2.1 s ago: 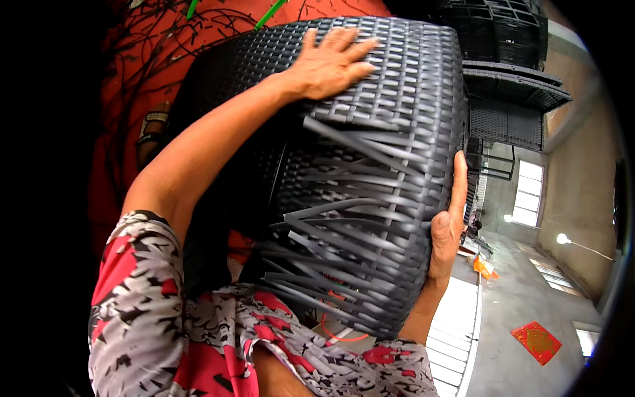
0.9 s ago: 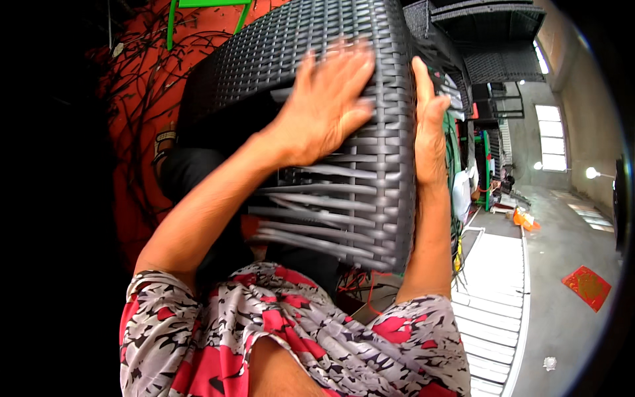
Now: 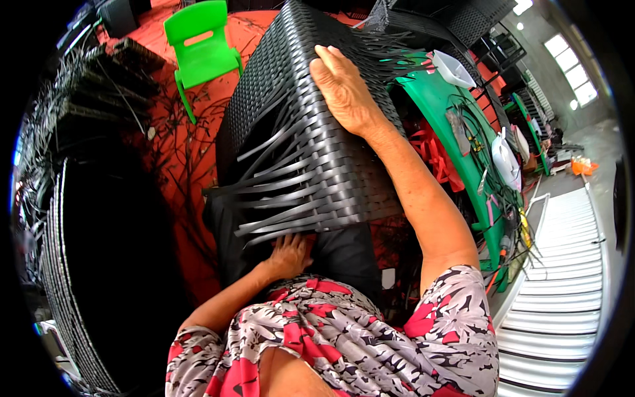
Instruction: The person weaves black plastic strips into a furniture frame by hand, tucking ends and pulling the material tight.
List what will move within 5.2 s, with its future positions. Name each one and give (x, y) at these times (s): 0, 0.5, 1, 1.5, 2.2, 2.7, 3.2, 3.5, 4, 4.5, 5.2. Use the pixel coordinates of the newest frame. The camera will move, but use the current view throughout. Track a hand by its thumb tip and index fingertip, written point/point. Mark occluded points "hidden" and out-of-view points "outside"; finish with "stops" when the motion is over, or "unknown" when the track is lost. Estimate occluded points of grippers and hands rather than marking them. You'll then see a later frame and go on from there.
black woven rattan furniture frame: (308, 119) (337, 115) (224, 105) (177, 106) (208, 111) (190, 97) (181, 113) (181, 63) hidden hidden hidden
left hand: (310, 261)/(303, 238) (299, 273)/(287, 212) (191, 239)/(198, 193) (114, 213)/(135, 194) (157, 265)/(179, 268) (163, 261)/(183, 266) (169, 262)/(192, 273) (81, 115)/(107, 149) unknown
right hand: (312, 68)/(319, 48) (410, 150)/(386, 132) (265, 158)/(283, 124) (301, 4)/(294, 7) (313, 28)/(311, 30) (161, 51)/(177, 26) (199, 23)/(221, 41) (234, 6)/(253, 26) unknown

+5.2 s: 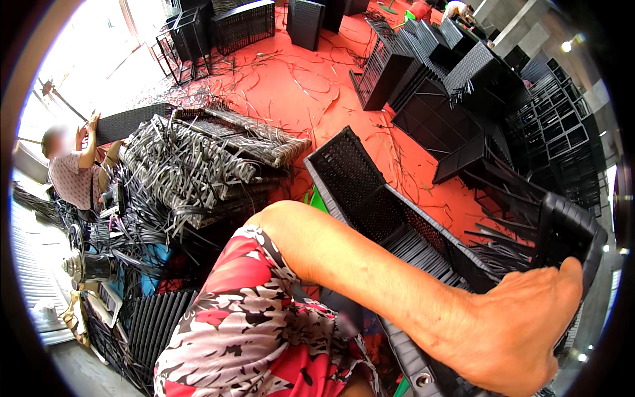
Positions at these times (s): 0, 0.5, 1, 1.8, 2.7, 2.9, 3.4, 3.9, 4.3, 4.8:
black woven rattan furniture frame: (427, 253) (458, 160) (529, 146) (484, 128) (431, 88) (413, 59) (375, 41) (327, 15) (306, 3) (314, 3)
left hand: (530, 352)/(538, 302) (557, 181)/(554, 170) (573, 81)/(575, 94) (483, 105)/(472, 100) (419, 55)/(405, 62) (392, 40)/(384, 46) (340, 6)/(335, 11) outside/(282, 3) outside outside

